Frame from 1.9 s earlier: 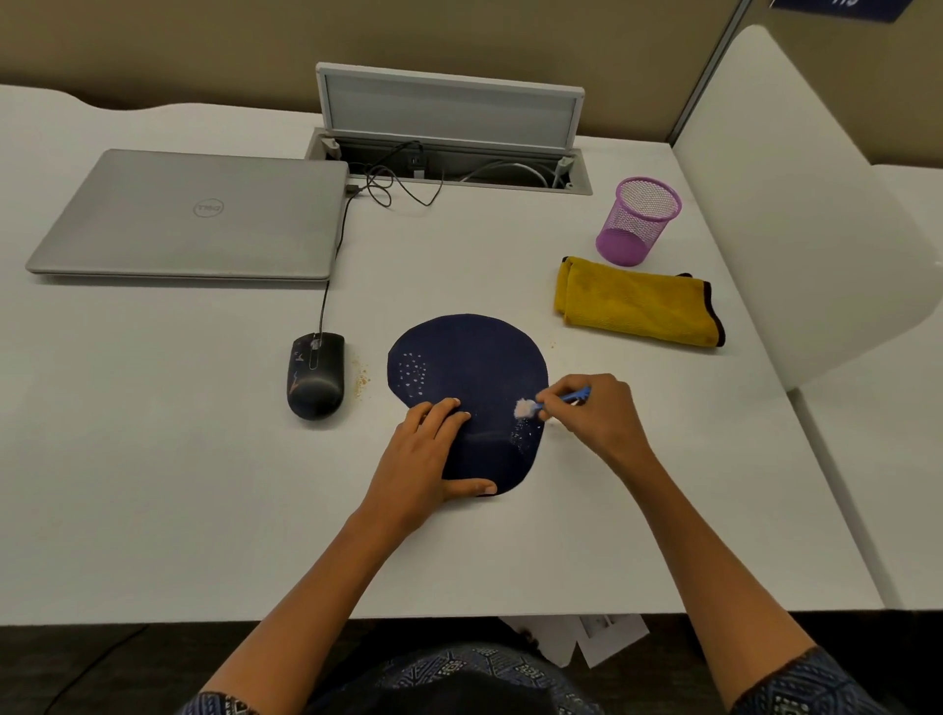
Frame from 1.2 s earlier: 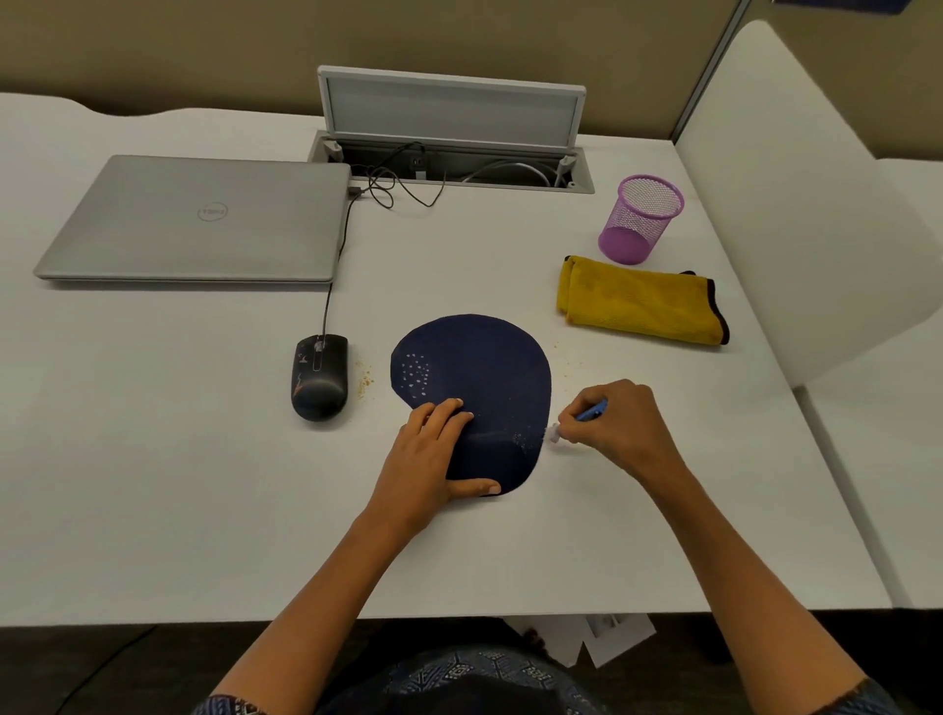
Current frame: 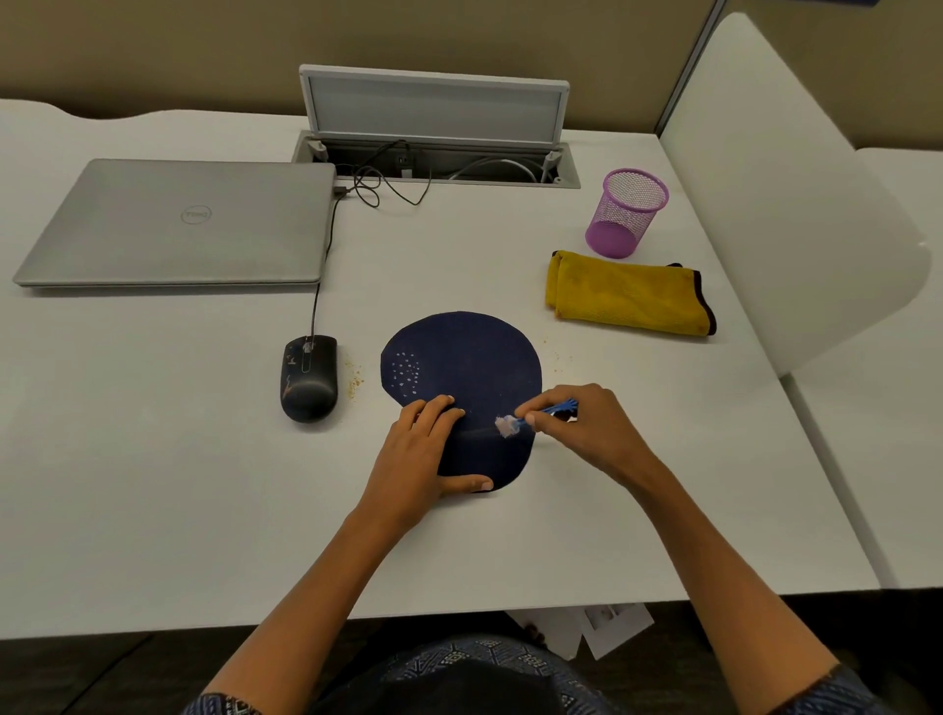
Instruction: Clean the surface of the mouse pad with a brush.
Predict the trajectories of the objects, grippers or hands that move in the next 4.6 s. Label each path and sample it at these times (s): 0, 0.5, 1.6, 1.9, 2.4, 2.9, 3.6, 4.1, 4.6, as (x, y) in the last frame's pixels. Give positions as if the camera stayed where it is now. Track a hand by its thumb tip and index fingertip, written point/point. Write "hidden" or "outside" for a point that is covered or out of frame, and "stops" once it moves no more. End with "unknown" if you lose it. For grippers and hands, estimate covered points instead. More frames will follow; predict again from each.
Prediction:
small blue brush: (536, 416) (563, 420) (560, 402) (567, 395) (532, 415) (541, 401) (517, 405) (504, 399) (509, 401)
left hand: (492, 475)/(463, 402) (491, 474)/(462, 404) (492, 473)/(463, 403) (491, 473)/(463, 403) (492, 475)/(463, 405) (491, 473)/(463, 402) (492, 474)/(461, 398) (494, 477)/(450, 379) (496, 475)/(451, 372)
right hand: (531, 412)/(522, 409) (555, 413)/(548, 407) (555, 398)/(542, 397) (554, 395)/(544, 397) (529, 413)/(516, 417) (542, 392)/(542, 393) (510, 404)/(504, 403) (502, 392)/(492, 394) (510, 394)/(498, 399)

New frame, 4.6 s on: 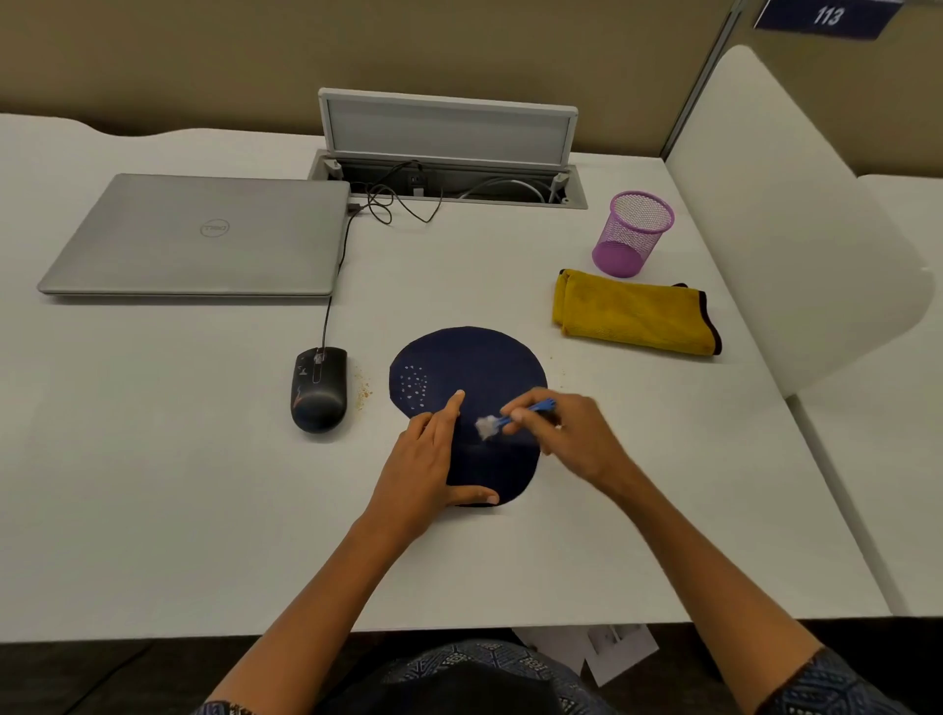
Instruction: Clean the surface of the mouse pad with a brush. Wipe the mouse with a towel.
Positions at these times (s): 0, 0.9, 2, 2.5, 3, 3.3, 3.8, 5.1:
small blue brush: (516, 416) (641, 254) (630, 240) stops
yellow towel with black trim: (635, 314) (635, 314) (639, 309) (649, 305) (626, 268) (517, 227) (386, 301) (375, 305)
left hand: (501, 489)/(459, 386) (514, 434)/(485, 374) (513, 454)/(492, 394) (473, 452)/(449, 403) (349, 428)/(283, 392) (347, 410)/(284, 397) (345, 408)/(296, 402) (342, 404)/(298, 408)
right hand: (517, 408)/(505, 413) (647, 233)/(641, 244) (583, 329)/(581, 292) (616, 301)/(591, 274) (594, 219)/(602, 199) (472, 209)/(461, 176) (328, 325)/(308, 322) (307, 338)/(275, 346)

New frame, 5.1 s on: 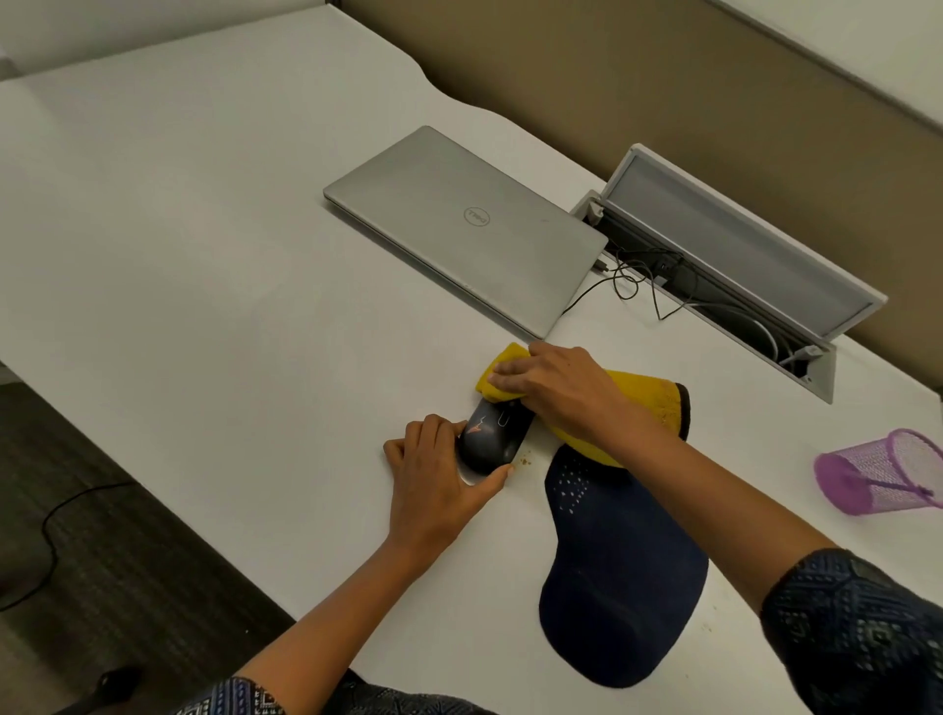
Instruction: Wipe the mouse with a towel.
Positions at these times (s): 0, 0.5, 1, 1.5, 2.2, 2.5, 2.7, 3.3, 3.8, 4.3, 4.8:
yellow towel with black trim: (604, 401) (614, 389) (608, 394) (608, 408) (605, 386) (630, 371) (634, 372) (597, 399) (594, 402) (594, 395) (603, 398)
black wired mouse: (495, 432) (500, 429) (501, 429) (522, 410) (517, 418) (525, 407) (519, 409) (510, 425) (512, 413) (511, 422) (518, 425)
left hand: (508, 466)/(465, 439) (513, 468)/(470, 439) (517, 469)/(470, 442) (508, 460)/(470, 450) (530, 433)/(492, 408) (530, 437)/(489, 411) (531, 444)/(479, 414) (530, 441)/(486, 424) (529, 441)/(487, 425) (531, 439)/(483, 426) (535, 439)/(497, 416)
right hand: (512, 380)/(478, 366) (536, 358)/(507, 356) (521, 369)/(488, 358) (530, 382)/(496, 371) (548, 421)/(509, 400) (558, 362)/(525, 352) (565, 360)/(538, 343) (531, 426)/(498, 409) (535, 447)/(501, 435) (527, 428)/(495, 417) (541, 425)/(506, 413)

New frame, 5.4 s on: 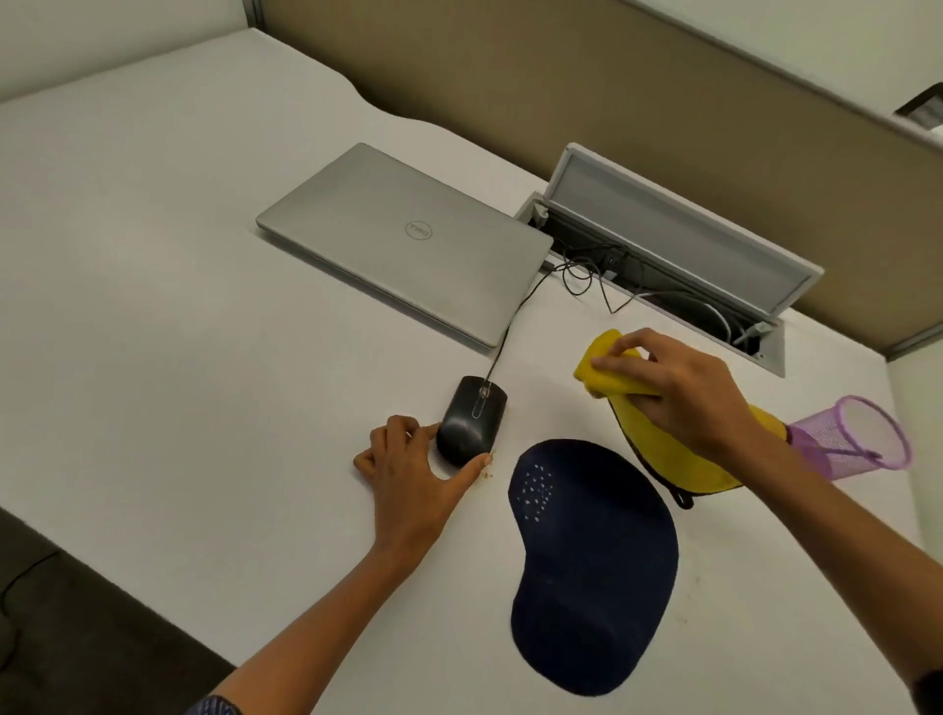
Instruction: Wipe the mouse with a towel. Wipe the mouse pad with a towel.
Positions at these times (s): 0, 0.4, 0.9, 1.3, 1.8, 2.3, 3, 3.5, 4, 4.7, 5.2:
yellow towel with black trim: (670, 431) (678, 470) (662, 537) (661, 527) (646, 523) (652, 556) (645, 567) (647, 529) (634, 557) (597, 466) (587, 563)
left hand: (486, 456)/(441, 433) (505, 493)/(470, 450) (547, 635)/(537, 584) (549, 637)/(539, 586) (551, 639)/(538, 586) (551, 635)/(537, 583) (547, 634)/(556, 590) (545, 634)/(556, 592) (545, 640)/(555, 596) (511, 551)/(514, 522) (522, 543)/(538, 499)
right hand: (623, 402)/(604, 366) (601, 425)/(574, 400) (576, 525)/(546, 502) (573, 497)/(559, 489) (567, 511)/(557, 503) (577, 536)/(559, 525) (563, 523)/(542, 511) (579, 469)/(567, 470) (567, 521)/(547, 516) (639, 438)/(661, 404) (615, 587)/(598, 546)

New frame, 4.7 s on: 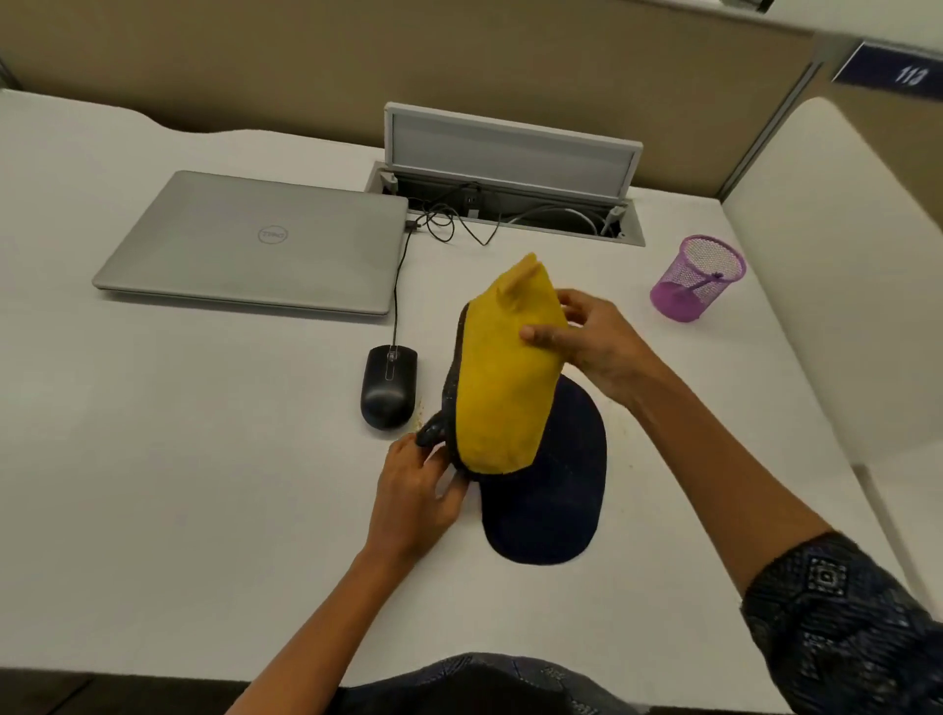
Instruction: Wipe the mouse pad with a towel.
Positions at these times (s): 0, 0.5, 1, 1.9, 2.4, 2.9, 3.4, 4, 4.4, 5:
yellow towel with black trim: (501, 372) (525, 453) (527, 464) (582, 383) (598, 431) (582, 459) (531, 443) (523, 394) (501, 415) (494, 402)
left hand: (462, 475)/(454, 449) (470, 465)/(470, 423) (467, 458)/(469, 428) (500, 469)/(458, 404) (498, 467)/(453, 403) (498, 464)/(447, 400) (492, 460)/(443, 395) stops
right hand: (520, 332)/(534, 299) (555, 462)/(528, 435) (523, 479)/(538, 412) (586, 396)/(560, 359) (620, 447)/(581, 412) (603, 462)/(573, 441) (553, 447)/(525, 434) (506, 402)/(547, 364) (492, 417)/(525, 379) (480, 389)/(536, 351)

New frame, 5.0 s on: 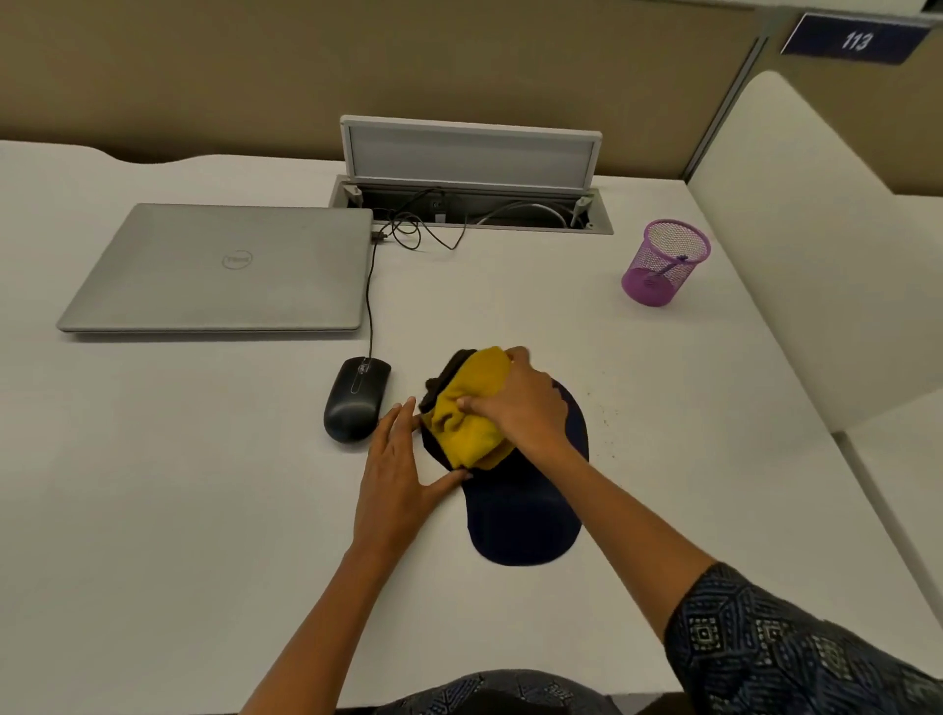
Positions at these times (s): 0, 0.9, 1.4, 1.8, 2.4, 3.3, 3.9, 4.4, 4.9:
yellow towel with black trim: (470, 407) (582, 406) (579, 390) (554, 422) (552, 446) (504, 426) (527, 400) (524, 370) (561, 409)
left hand: (472, 467)/(413, 400) (472, 467)/(419, 401) (471, 465)/(422, 405) (470, 465)/(426, 408) (472, 468)/(430, 409) (473, 466)/(432, 401) (461, 460)/(427, 398) (462, 461)/(418, 387) (460, 458)/(418, 383)
right hand: (454, 396)/(508, 351) (593, 418)/(541, 395) (598, 410)/(555, 397) (567, 456)/(528, 421) (575, 507)/(546, 483) (522, 470)/(490, 445) (542, 414)/(523, 397) (526, 394)/(499, 369) (588, 469)/(556, 442)

